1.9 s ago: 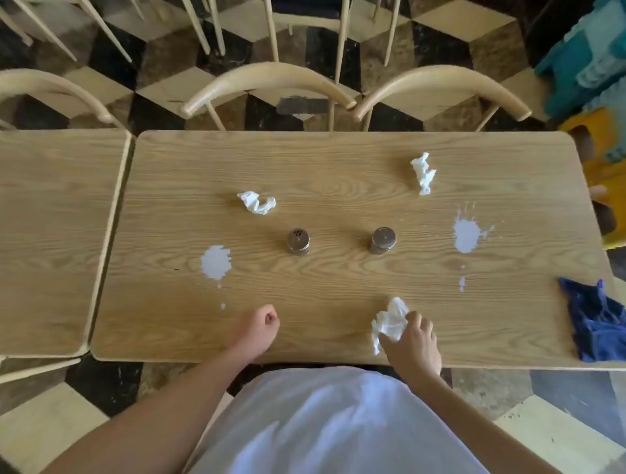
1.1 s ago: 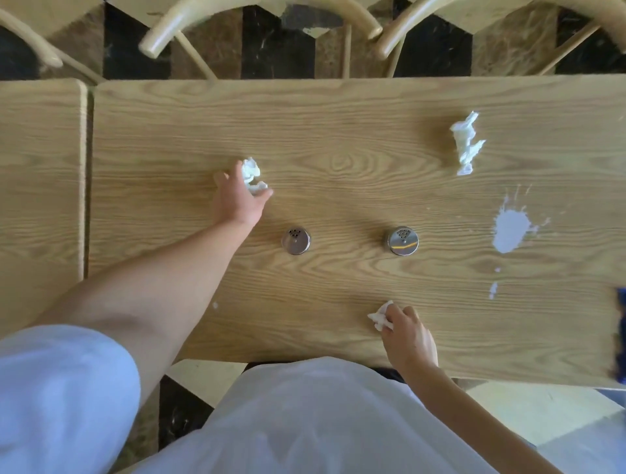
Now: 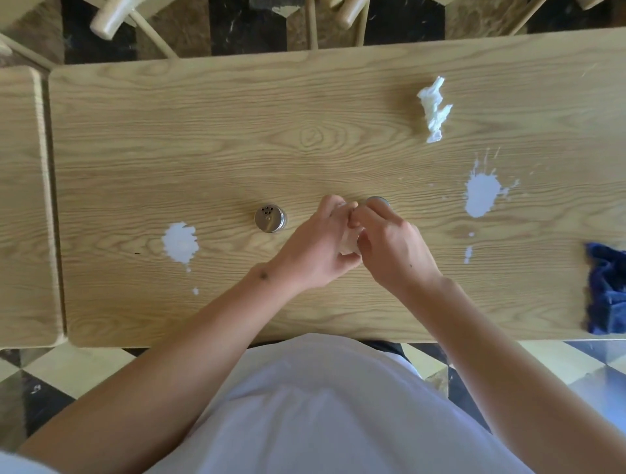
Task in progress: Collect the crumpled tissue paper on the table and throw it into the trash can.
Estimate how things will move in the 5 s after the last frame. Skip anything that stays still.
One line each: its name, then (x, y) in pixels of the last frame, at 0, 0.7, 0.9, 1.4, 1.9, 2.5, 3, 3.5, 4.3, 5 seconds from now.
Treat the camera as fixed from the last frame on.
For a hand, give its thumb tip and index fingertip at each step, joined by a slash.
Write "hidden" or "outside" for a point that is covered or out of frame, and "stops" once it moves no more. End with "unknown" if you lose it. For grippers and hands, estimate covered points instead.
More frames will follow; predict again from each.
crumpled white tissue: (350, 239) (336, 184) (334, 208) (342, 282) (298, 380) (369, 442) outside (561, 460) outside outside
crumpled white tissue: hidden (337, 170) (335, 194) (342, 284) (297, 382) (370, 446) outside (565, 465) outside outside
crumpled white tissue: (434, 109) (432, 103) (427, 111) (430, 239) (388, 418) hidden hidden hidden hidden outside
left hand: (360, 250)/(355, 218) (333, 192)/(330, 150) (332, 214)/(331, 179) (340, 271)/(355, 275) (296, 375)/(290, 383) (361, 435)/(367, 454) outside (566, 437)/(573, 426) outside outside
right hand: (364, 235)/(354, 229) (443, 134)/(423, 97) (444, 117)/(427, 107) (423, 245)/(427, 229) (384, 431)/(379, 427) outside outside outside outside outside

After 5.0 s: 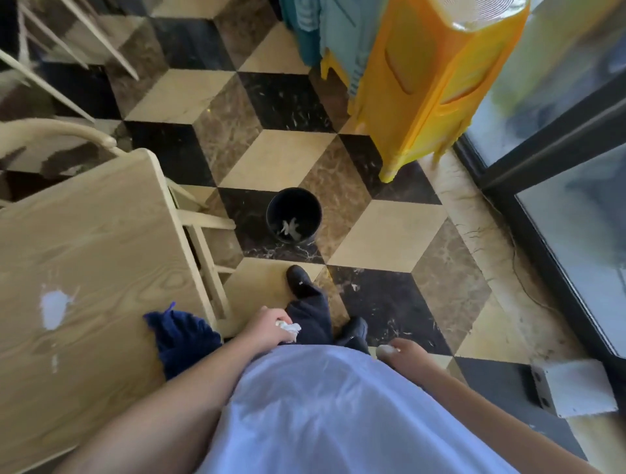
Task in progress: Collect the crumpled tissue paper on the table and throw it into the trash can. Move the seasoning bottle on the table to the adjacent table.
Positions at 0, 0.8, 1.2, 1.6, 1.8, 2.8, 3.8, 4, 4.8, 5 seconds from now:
crumpled white tissue: (290, 328) (268, 212) (274, 182) hidden hidden hidden hidden hidden hidden hidden
crumpled white tissue: (287, 326) (265, 211) (272, 182) hidden hidden hidden hidden hidden hidden hidden
crumpled white tissue: (386, 351) (318, 207) (287, 182) hidden hidden hidden hidden hidden hidden hidden
left hand: (294, 340)/(294, 328) (269, 215)/(263, 208) (276, 185)/(270, 180) (287, 213)/(284, 217) (274, 217)/(276, 221) (284, 369)/(289, 366) outside outside outside outside
right hand: (382, 352)/(386, 360) (320, 201)/(319, 202) (289, 181)/(282, 177) (336, 185)/(337, 191) (371, 165)/(369, 174) (307, 274)/(309, 276) unknown

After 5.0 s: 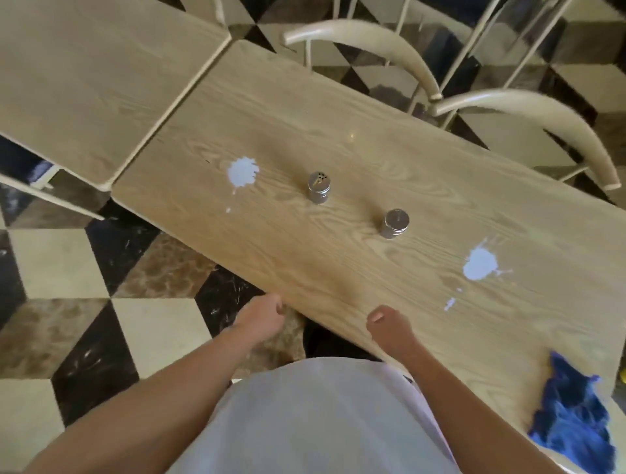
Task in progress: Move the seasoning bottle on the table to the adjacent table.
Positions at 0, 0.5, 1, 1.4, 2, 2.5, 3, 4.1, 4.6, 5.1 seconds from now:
metal-lidded seasoning shaker: (319, 187) (329, 197) (289, 235) (233, 258) (85, 302) (19, 270) outside outside (22, 104) (51, 89)
metal-lidded seasoning shaker: (394, 224) (393, 219) (390, 228) (319, 259) (150, 269) (58, 218) (11, 172) (29, 146) (55, 99) (76, 83)
left hand: (279, 318)/(280, 317) (337, 199)/(332, 184) (300, 242)/(289, 225) (247, 268)/(236, 248) (88, 310)/(76, 290) (5, 259)/(7, 255) outside outside outside/(4, 77) (22, 63)/(30, 63)
right hand: (373, 325)/(369, 325) (380, 221)/(396, 205) (379, 234)/(391, 217) (304, 264)/(324, 248) (125, 285)/(141, 261) (40, 241)/(37, 213) outside outside/(29, 141) (32, 86)/(50, 86) (53, 59)/(80, 76)

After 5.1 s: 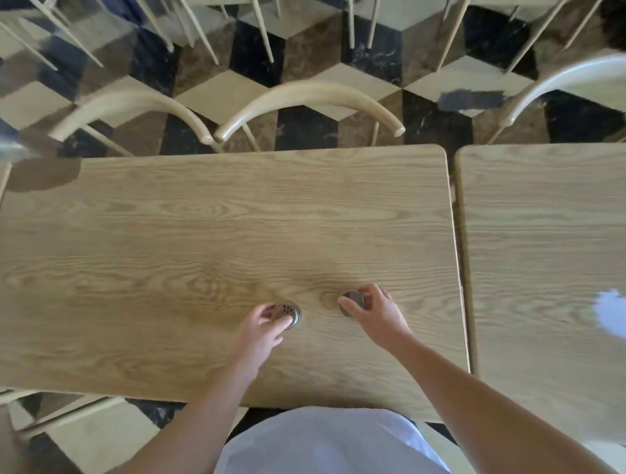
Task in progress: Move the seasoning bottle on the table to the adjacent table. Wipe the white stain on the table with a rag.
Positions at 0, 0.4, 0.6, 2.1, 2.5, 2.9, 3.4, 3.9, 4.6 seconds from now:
metal-lidded seasoning shaker: (287, 315) (291, 314) (304, 302) (304, 302) (304, 302) hidden hidden hidden hidden
metal-lidded seasoning shaker: (351, 303) (362, 312) (362, 317) (362, 317) hidden hidden hidden hidden hidden
right hand: (340, 298)/(353, 294) (353, 303)/(367, 309) (355, 318)/(366, 324) unknown

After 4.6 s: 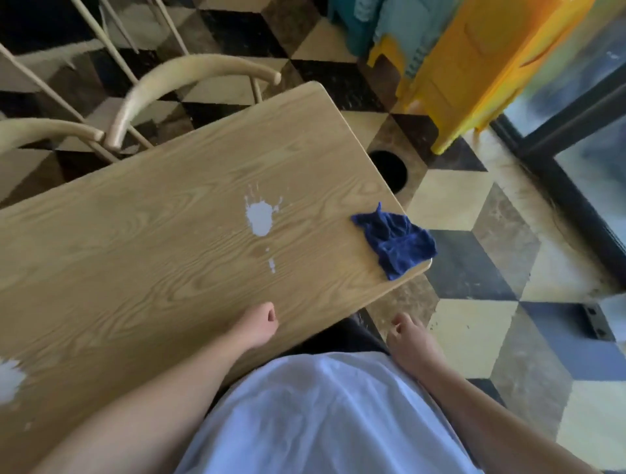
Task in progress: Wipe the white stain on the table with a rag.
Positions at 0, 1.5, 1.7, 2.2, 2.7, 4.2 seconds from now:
blue rag: (395, 241) (321, 138) (296, 110) (280, 141) (327, 247) (254, 185)
left hand: (270, 322)/(268, 328) (264, 278)/(203, 239) (262, 278)/(204, 241) (262, 274)/(203, 236) stops
right hand: (394, 334)/(394, 329) (309, 156)/(303, 134) (280, 122)/(278, 101) (266, 157)/(261, 138) (311, 265)/(308, 242) (238, 197)/(238, 175)

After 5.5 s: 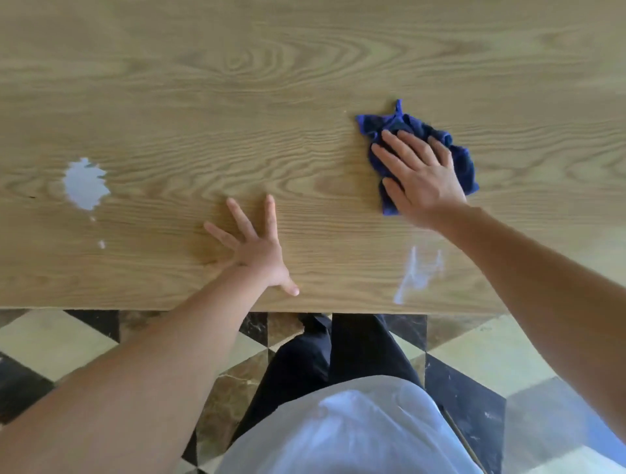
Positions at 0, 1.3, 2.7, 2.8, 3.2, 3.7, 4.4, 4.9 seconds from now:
blue rag: (415, 158) (510, 83) (533, 113) (537, 115) (337, 236) (507, 202) (258, 244) (244, 248)
left hand: (304, 289)/(261, 195) (302, 292)/(265, 193) (302, 294)/(269, 196) (302, 296)/(267, 197) (303, 298)/(270, 200) (303, 294)/(265, 201) (195, 304)/(187, 267) (115, 316)/(96, 285)
right hand: (387, 179)/(379, 146) (463, 107)/(487, 65) (497, 116)/(508, 83) (501, 115)/(519, 82) (307, 272)/(301, 237) (471, 226)/(466, 195) (250, 296)/(223, 272) (235, 278)/(211, 257)

